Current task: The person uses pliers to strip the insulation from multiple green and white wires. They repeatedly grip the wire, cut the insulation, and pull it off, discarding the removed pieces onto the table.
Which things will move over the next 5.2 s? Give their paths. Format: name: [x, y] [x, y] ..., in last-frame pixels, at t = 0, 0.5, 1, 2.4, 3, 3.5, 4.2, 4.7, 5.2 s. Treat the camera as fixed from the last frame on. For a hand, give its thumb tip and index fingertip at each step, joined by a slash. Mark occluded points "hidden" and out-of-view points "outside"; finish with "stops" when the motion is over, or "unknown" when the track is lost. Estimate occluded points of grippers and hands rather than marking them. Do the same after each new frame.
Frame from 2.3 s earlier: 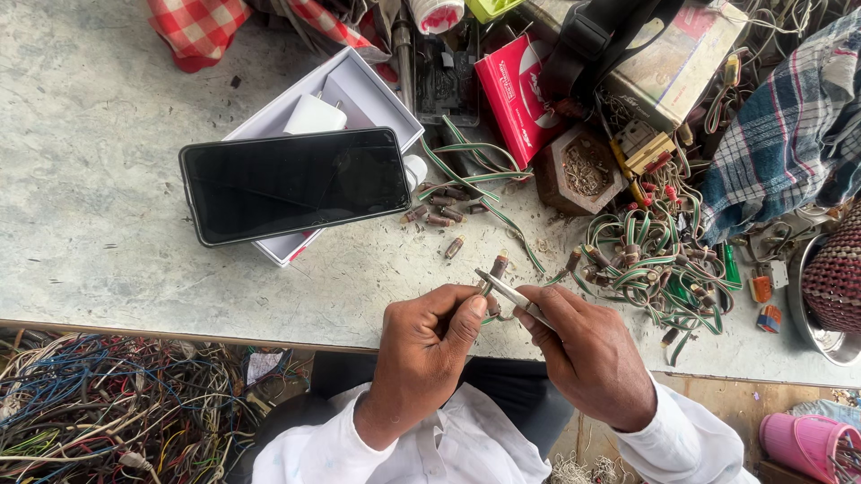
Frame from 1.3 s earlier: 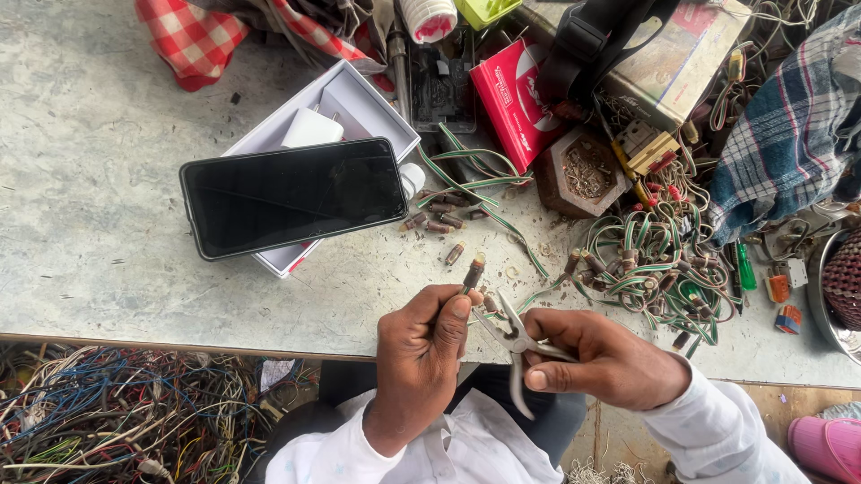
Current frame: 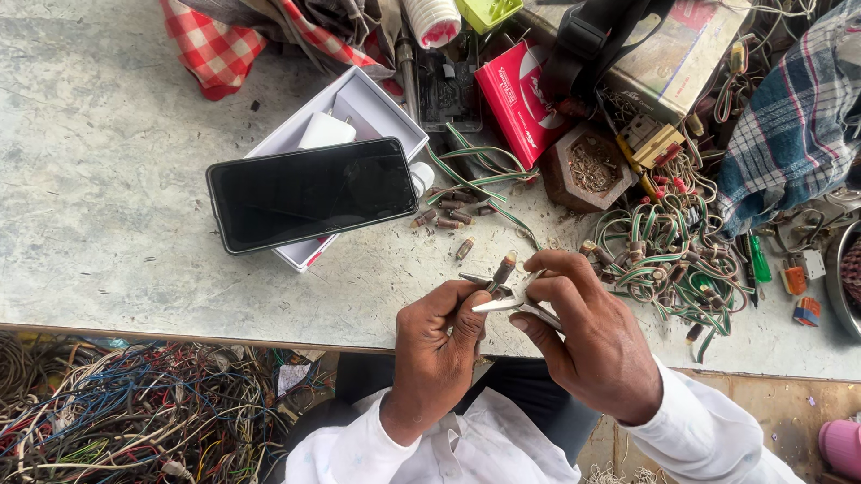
metal needle-nose pliers: [518, 301] [521, 303] [522, 306] [629, 234] [529, 284] [580, 224] [648, 320] [629, 327] [641, 365]
green and white wire string with brown sockets: hidden hidden hidden [543, 296] [543, 296] [543, 296] [559, 298] [559, 298] [573, 312]
small brown bulb socket: [504, 269] [519, 286] [521, 292] [492, 213] [492, 213] [492, 213] [492, 213] hidden hidden
small brown bulb socket: hidden hidden hidden [529, 296] [529, 296] [529, 296] [605, 333] [606, 354] [603, 369]
small brown bulb socket: [586, 254] [586, 254] [586, 254] [586, 254] [586, 254] [586, 254] [586, 254] [586, 254] [642, 273]
short green and white wire piece: hidden hidden hidden [493, 262] [486, 289] [537, 206] [478, 168] stops
left hand: [487, 298]/[499, 301] [501, 309]/[509, 300] [501, 308]/[508, 305] [470, 287]/[459, 249] [471, 298]/[460, 304] [464, 305]/[458, 307] [563, 392]/[559, 320] [565, 363]/[546, 340] [566, 348]/[562, 344]
right hand: [514, 322]/[534, 293] [516, 319]/[525, 267] [516, 320]/[529, 277] [590, 301]/[591, 288] [487, 314]/[513, 310] [538, 245]/[576, 245] [600, 340]/[615, 324] [568, 345]/[595, 344] [560, 353]/[584, 360]

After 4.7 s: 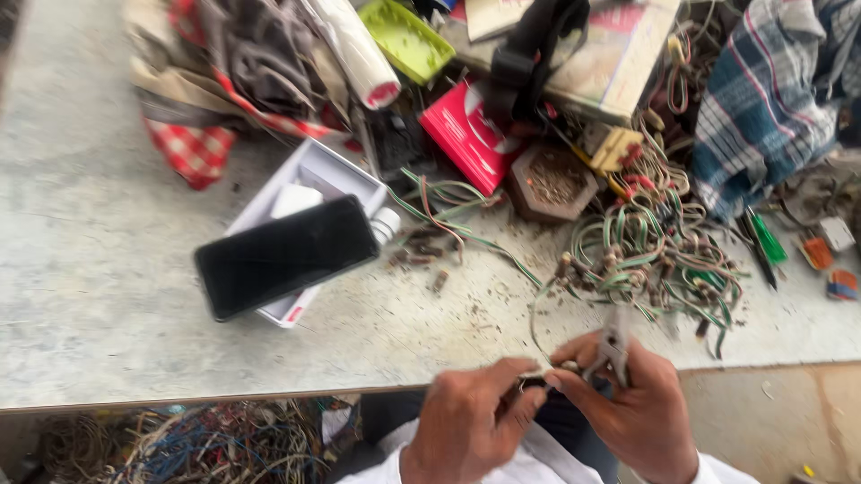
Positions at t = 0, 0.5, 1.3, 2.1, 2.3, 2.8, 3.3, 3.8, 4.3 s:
metal needle-nose pliers: [613, 348] [647, 386] [656, 375] [650, 385] [657, 392] [612, 402] [629, 368] [617, 350] [619, 346]
green and white wire string with brown sockets: [535, 329] [558, 340] [609, 353] [581, 352] [580, 360] [604, 347] [590, 342] [578, 362] [585, 348]
small brown bulb socket: [534, 382] [549, 397] [584, 397] [585, 399] [585, 400] [586, 402] [575, 389] hidden hidden
small brown bulb socket: [561, 269] [623, 289] [649, 341] [629, 325] [635, 334] [628, 355] [626, 332] hidden hidden
left hand: [545, 395]/[529, 373] [542, 380]/[545, 376] [576, 402]/[560, 379] [543, 374]/[536, 371] [546, 378]/[539, 376] [549, 383]/[541, 377] [545, 377]/[533, 373] [547, 374]/[535, 369] [536, 367]/[526, 364]
right hand: [556, 375]/[582, 371] [561, 384]/[587, 389] [575, 389]/[607, 392] [575, 389]/[611, 378] [576, 390]/[617, 380] [558, 381]/[588, 387] [564, 369]/[589, 372] [561, 375]/[584, 363] [553, 375]/[579, 376]

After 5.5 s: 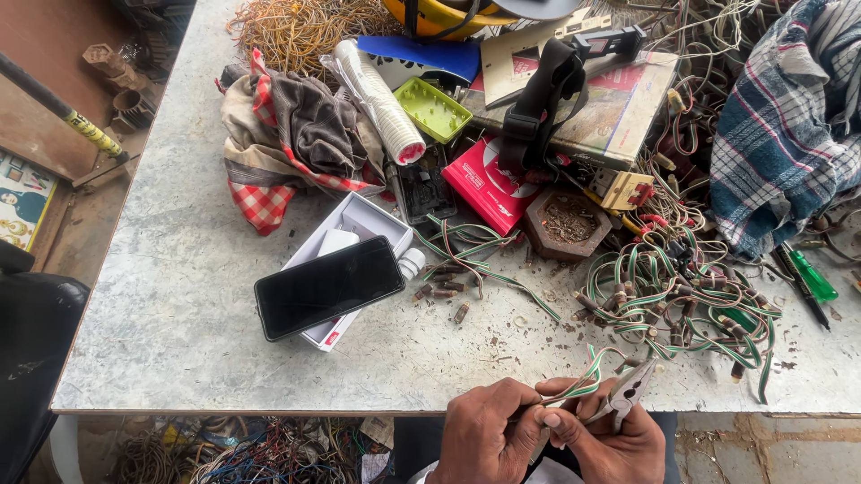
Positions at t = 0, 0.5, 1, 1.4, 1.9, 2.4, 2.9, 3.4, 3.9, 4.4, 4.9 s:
metal needle-nose pliers: [624, 394] [650, 388] [643, 389] [653, 375] [623, 355] [550, 400] [541, 397] [589, 414] [632, 433] [563, 414] [550, 401]
green and white wire string with brown sockets: [589, 376] [603, 373] [599, 375] [606, 361] [545, 327] [548, 331] [551, 330] [546, 332] [547, 333] [552, 334] [576, 348]
small brown bulb socket: hidden [552, 402] [547, 394] [542, 388] [510, 367] [499, 366] [501, 365] [496, 366] [497, 367] [499, 369] [519, 388]
small brown bulb socket: hidden [644, 364] [638, 360] [621, 344] [600, 323] [595, 336] [589, 331] [580, 335] [582, 336] [587, 334] [595, 344]
left hand: [546, 406]/[533, 405] [552, 410]/[539, 401] [548, 407]/[535, 399] [551, 394]/[535, 387] [512, 374]/[508, 379] [495, 375]/[499, 375] [496, 374]/[502, 372] [490, 374]/[496, 374] [491, 375]/[497, 375] [493, 378]/[500, 375] [515, 392]/[517, 388]
right hand: [558, 411]/[585, 417] [573, 396]/[601, 402] [566, 398]/[598, 400] [573, 387]/[604, 389] [582, 393]/[582, 376] [559, 433]/[540, 390] [551, 428]/[531, 397] [580, 446]/[568, 417] [642, 456]/[610, 431] [571, 441]/[549, 429] [552, 436]/[532, 412]

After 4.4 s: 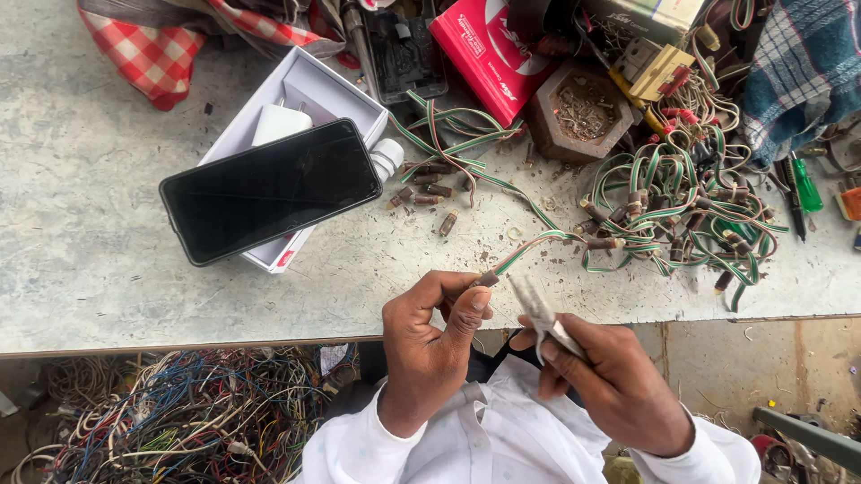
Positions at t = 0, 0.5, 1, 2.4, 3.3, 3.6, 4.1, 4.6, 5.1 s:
metal needle-nose pliers: [542, 320] [537, 311] [541, 308] [510, 268] [657, 221] [628, 213] [516, 181] [629, 85] [613, 200]
green and white wire string with brown sockets: [545, 237] [572, 254] [575, 270] [514, 224] [575, 251] stops
small brown bulb socket: [486, 280] [511, 303] [518, 310] [485, 276] [447, 206] stops
small brown bulb socket: [604, 243] [618, 256] [617, 274] [574, 223] stops
short green and white wire piece: hidden hidden hidden hidden [510, 206] [510, 206] [508, 201] [494, 150] [493, 157]
left hand: [485, 295]/[487, 286] [515, 313]/[509, 303] [520, 318]/[518, 305] [490, 293]/[479, 280] [434, 263]/[431, 241] [482, 288]/[474, 272] [505, 312]/[489, 255] [507, 309]/[486, 250] [497, 296]/[492, 245]
right hand: [551, 347]/[524, 334] [537, 348]/[515, 323] [534, 347]/[519, 307] [494, 304]/[510, 290] [611, 256]/[612, 264] [579, 242]/[618, 234] [535, 210]/[557, 177] [574, 152]/[613, 133] [582, 228]/[614, 212]

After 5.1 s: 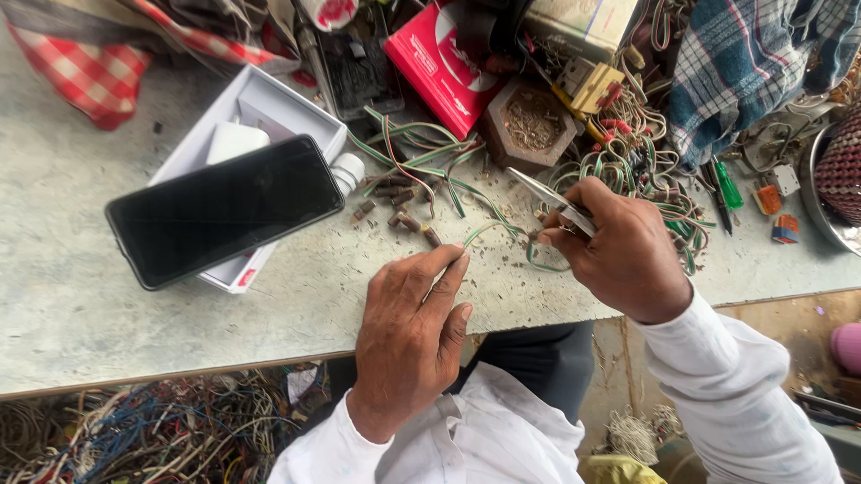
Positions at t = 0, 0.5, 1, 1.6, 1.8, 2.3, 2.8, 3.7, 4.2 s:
metal needle-nose pliers: [565, 208] [712, 346] [623, 409] [629, 349] [658, 346] [606, 320] [633, 327] [625, 285] [588, 288]
green and white wire string with brown sockets: [538, 258] [551, 276] [523, 322] [554, 313] [560, 309] [563, 321] [577, 328] [569, 288] [554, 285]
small brown bulb socket: [535, 235] [588, 296] [530, 354] [528, 354] [537, 346] hidden hidden [516, 320] [501, 318]
left hand: [466, 304]/[459, 256] [536, 375]/[526, 351] [524, 352]/[527, 342] [534, 353]/[529, 334] [542, 355]/[536, 343] [541, 361]/[550, 356] [534, 353]/[528, 348] [515, 338]/[514, 314] [509, 328]/[503, 315]
right hand: [540, 235]/[566, 219] [603, 310]/[647, 316] [549, 378]/[581, 382] [541, 365]/[574, 352] [559, 351]/[601, 342] [560, 356]/[567, 340] [544, 354]/[576, 338] [534, 306]/[555, 292] [517, 314]/[546, 305]

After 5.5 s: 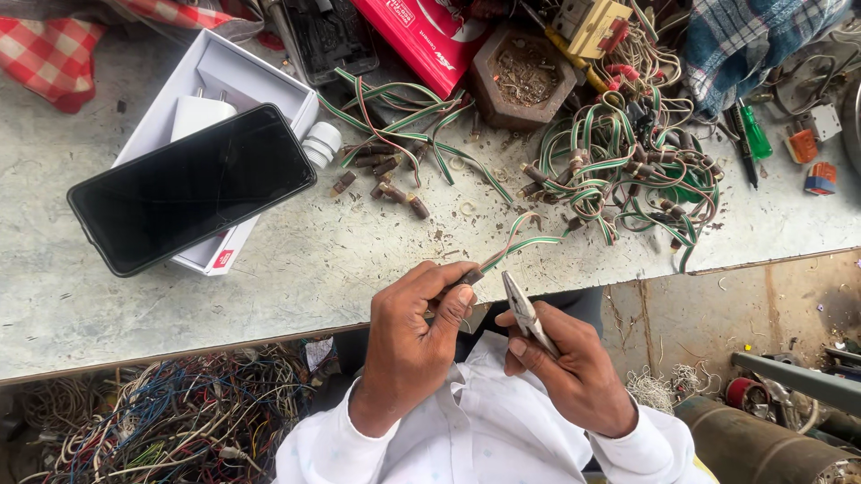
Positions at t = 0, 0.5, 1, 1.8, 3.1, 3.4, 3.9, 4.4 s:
metal needle-nose pliers: [525, 313] [513, 310] [513, 297] [508, 295] [503, 298] [506, 302] [479, 264] [538, 202]
green and white wire string with brown sockets: [511, 246] [512, 248] [523, 254] [528, 260] [528, 264] [518, 262] [481, 228] [495, 172]
small brown bulb socket: [470, 278] [473, 278] [484, 284] [488, 295] [488, 302] [483, 306] [448, 277] [383, 232]
left hand: [471, 289]/[475, 269] [472, 287]/[477, 265] [483, 296]/[488, 274] [485, 307]/[494, 295] [485, 307]/[487, 293] [482, 314]/[483, 294] [451, 291]/[448, 269] [380, 248]/[370, 213]
right hand: [515, 342]/[501, 324] [510, 332]/[500, 311] [510, 320]/[501, 302] [506, 320]/[498, 294] [499, 328]/[500, 287] [486, 333]/[496, 305] [463, 299]/[493, 283] [522, 235]/[504, 237]

